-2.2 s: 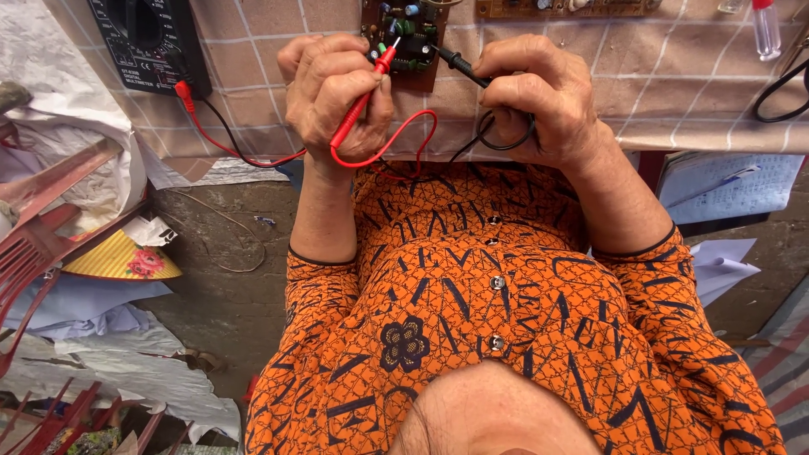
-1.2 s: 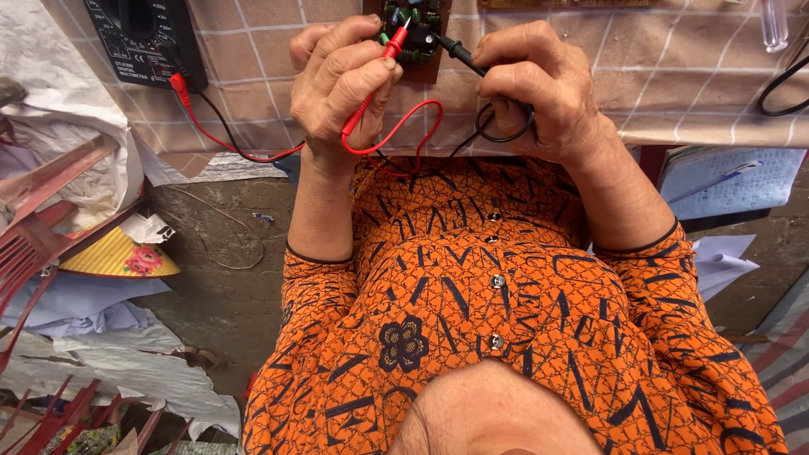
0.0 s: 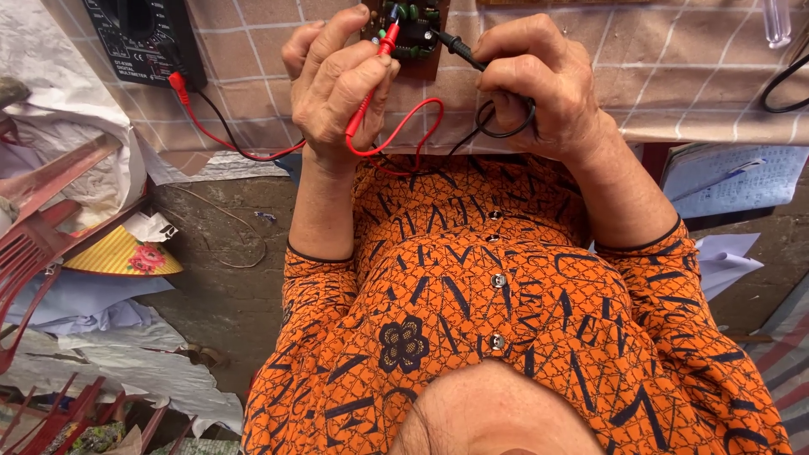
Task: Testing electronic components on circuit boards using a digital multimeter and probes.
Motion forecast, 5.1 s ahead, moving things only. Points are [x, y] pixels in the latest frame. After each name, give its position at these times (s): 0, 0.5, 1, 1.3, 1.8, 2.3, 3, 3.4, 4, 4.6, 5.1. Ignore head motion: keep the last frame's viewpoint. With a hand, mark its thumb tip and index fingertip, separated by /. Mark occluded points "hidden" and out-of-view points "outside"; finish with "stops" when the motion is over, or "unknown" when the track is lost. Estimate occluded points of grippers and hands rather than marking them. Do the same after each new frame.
red multimeter probe: [373, 78] [374, 94] stops
black multimeter probe: [487, 68] [487, 67] [495, 65] [494, 70] [498, 69] [518, 46] [502, 54] [501, 48] [490, 73] [484, 86] [478, 87]
left hand: [389, 63]/[388, 66] [392, 68]/[387, 78] [400, 70]/[394, 85] [400, 70]/[394, 84] [399, 71]/[394, 83] stops
right hand: [499, 79]/[484, 81] [501, 70]/[488, 80] [509, 79]/[494, 79] [512, 74]/[498, 81] [513, 71]/[502, 80] [540, 39]/[527, 55] [527, 58]/[512, 64] [521, 47]/[508, 54] [505, 78]/[492, 81] [501, 128]/[483, 101] [490, 122]/[475, 103]

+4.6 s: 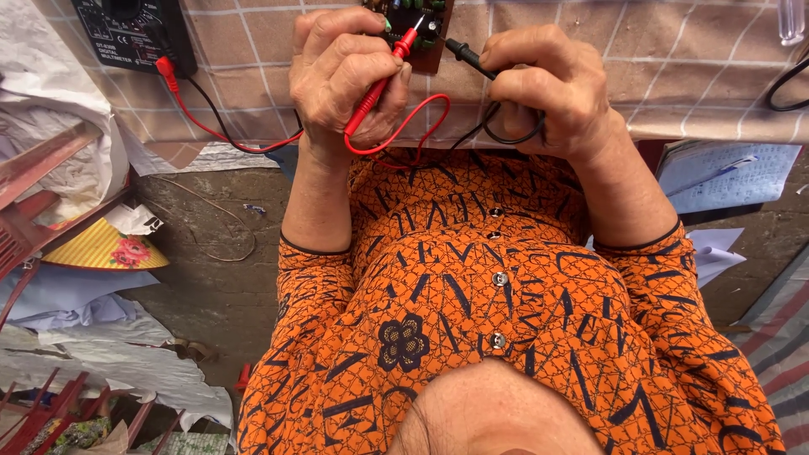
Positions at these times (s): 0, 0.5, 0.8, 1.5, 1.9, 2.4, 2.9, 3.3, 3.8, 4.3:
red multimeter probe: [380, 83] [381, 83] [380, 89] [380, 94] [368, 92] [358, 90] [356, 94] [377, 103] [387, 110] [386, 116]
left hand: [405, 54]/[396, 66] [405, 56]/[395, 67] [406, 63]/[394, 76] [397, 64]/[392, 82] [374, 66]/[381, 79] [373, 69]/[371, 78] [372, 75]/[370, 81] [392, 82]/[388, 92] [402, 94]/[398, 98] [402, 101]/[399, 101]
right hand: [513, 121]/[492, 92] [500, 114]/[483, 94] [502, 101]/[481, 88] [509, 74]/[493, 78] [517, 78]/[499, 78] [499, 102]/[479, 87] [509, 101]/[493, 92] [511, 104]/[493, 93] [515, 84]/[494, 79] [520, 74]/[509, 73]

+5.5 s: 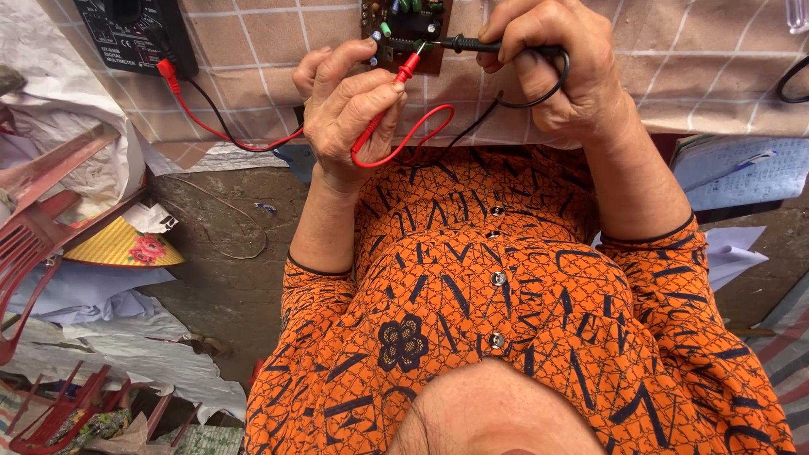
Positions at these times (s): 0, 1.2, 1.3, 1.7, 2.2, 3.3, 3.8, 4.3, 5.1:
red multimeter probe: [386, 104] [373, 115] [376, 113] [391, 110] [348, 114] [355, 100] [353, 99] [338, 90] [347, 84]
black multimeter probe: [499, 47] [499, 43] [497, 44] [492, 47] [500, 50] [478, 65] [477, 64] [471, 56] [494, 54]
long narrow brown circuit board: [406, 16] [406, 16] [406, 16] [406, 16] [406, 16] [406, 16] [406, 16] [387, 19] outside
left hand: [398, 91]/[397, 96] [385, 108]/[387, 106] [385, 101]/[388, 103] [399, 103]/[401, 100] [363, 105]/[362, 103] [357, 75]/[365, 85] [365, 83]/[365, 87] [356, 78]/[348, 72] [365, 67]/[361, 65]
right hand: [516, 38]/[507, 57] [515, 37]/[504, 52] [512, 38]/[500, 54] [504, 45]/[495, 56] [520, 43]/[511, 57] [490, 63]/[483, 72] [486, 61]/[480, 70] [484, 54]/[475, 63] [512, 51]/[498, 66]

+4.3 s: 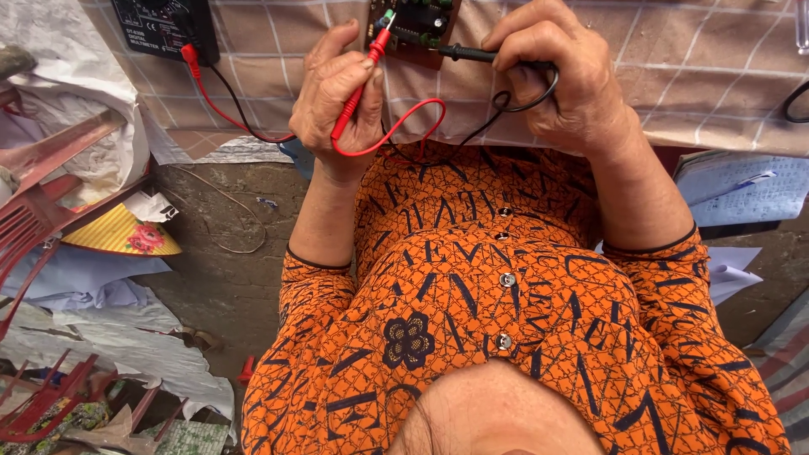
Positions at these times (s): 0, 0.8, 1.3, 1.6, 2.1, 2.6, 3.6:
red multimeter probe: [362, 83] [373, 77] outside outside outside outside outside
black multimeter probe: [496, 57] [522, 55] [573, 70] [649, 76] outside outside outside
long narrow brown circuit board: [416, 15] outside outside outside outside outside outside
left hand: [380, 73]/[373, 66] [393, 61]/[389, 59] outside outside outside outside outside
right hand: [510, 56]/[499, 64] [540, 53]/[524, 67] [597, 82]/[575, 95] [687, 108]/[655, 102] outside outside outside

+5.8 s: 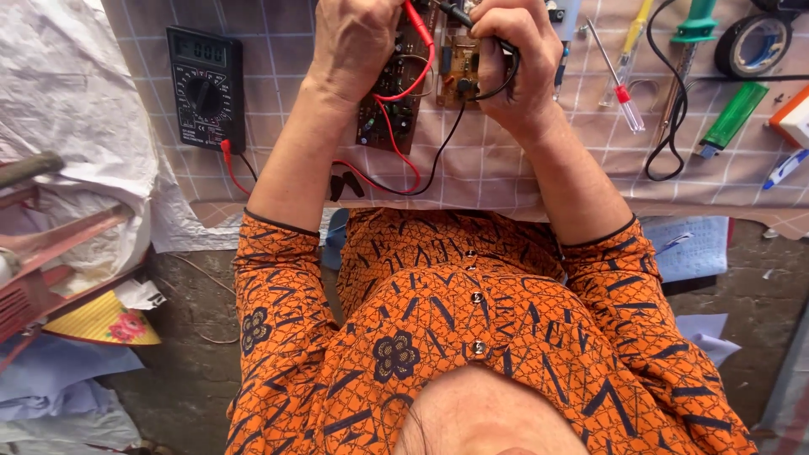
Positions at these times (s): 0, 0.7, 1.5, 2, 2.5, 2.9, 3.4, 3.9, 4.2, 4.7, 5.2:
red multimeter probe: hidden [337, 33] [337, 88] [332, 85] [330, 80] [329, 90] [334, 100] [334, 99] [325, 104] [336, 107] [334, 110]
black multimeter probe: [473, 24] [470, 30] [427, 72] [437, 71] [454, 52] [423, 70] [428, 81] [415, 90] [413, 97] [411, 96] [411, 103]
long narrow brown circuit board: hidden [375, 66] [386, 91] stops
right hand: [493, 26]/[481, 35] [485, 43]/[471, 39] [436, 83]/[430, 73] [451, 76]/[446, 76] [468, 59]/[465, 60] [436, 84]/[431, 77] [435, 92]/[433, 89] [423, 109]/[418, 97] [426, 111]/[418, 106] [417, 112]/[415, 106] [422, 118]/[415, 111]

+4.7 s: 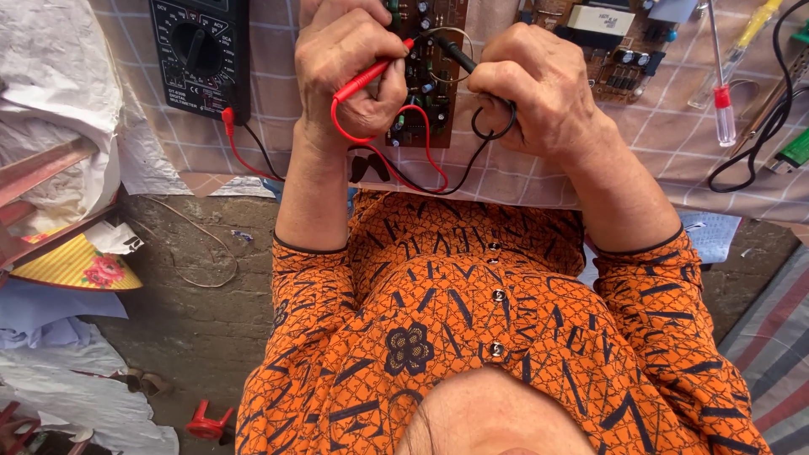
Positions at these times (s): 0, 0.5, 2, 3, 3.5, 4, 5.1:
red multimeter probe: [372, 71] [368, 75] [361, 85] [370, 82] [368, 79] [365, 77] [328, 240]
black multimeter probe: [473, 67] [472, 77] [474, 84] [472, 86] [472, 88] [479, 94] [360, 224]
left hand: [393, 52]/[397, 59] [389, 59]/[394, 62] [388, 76]/[391, 76] [392, 73]/[397, 75] [393, 68]/[397, 72] [393, 67]/[395, 70] [330, 218]/[350, 218]
right hand: [481, 90]/[474, 79] [487, 100]/[473, 86] [488, 107]/[474, 93] [488, 105]/[472, 93] [487, 115]/[471, 101] [491, 104]/[479, 98] [449, 219]/[438, 225]

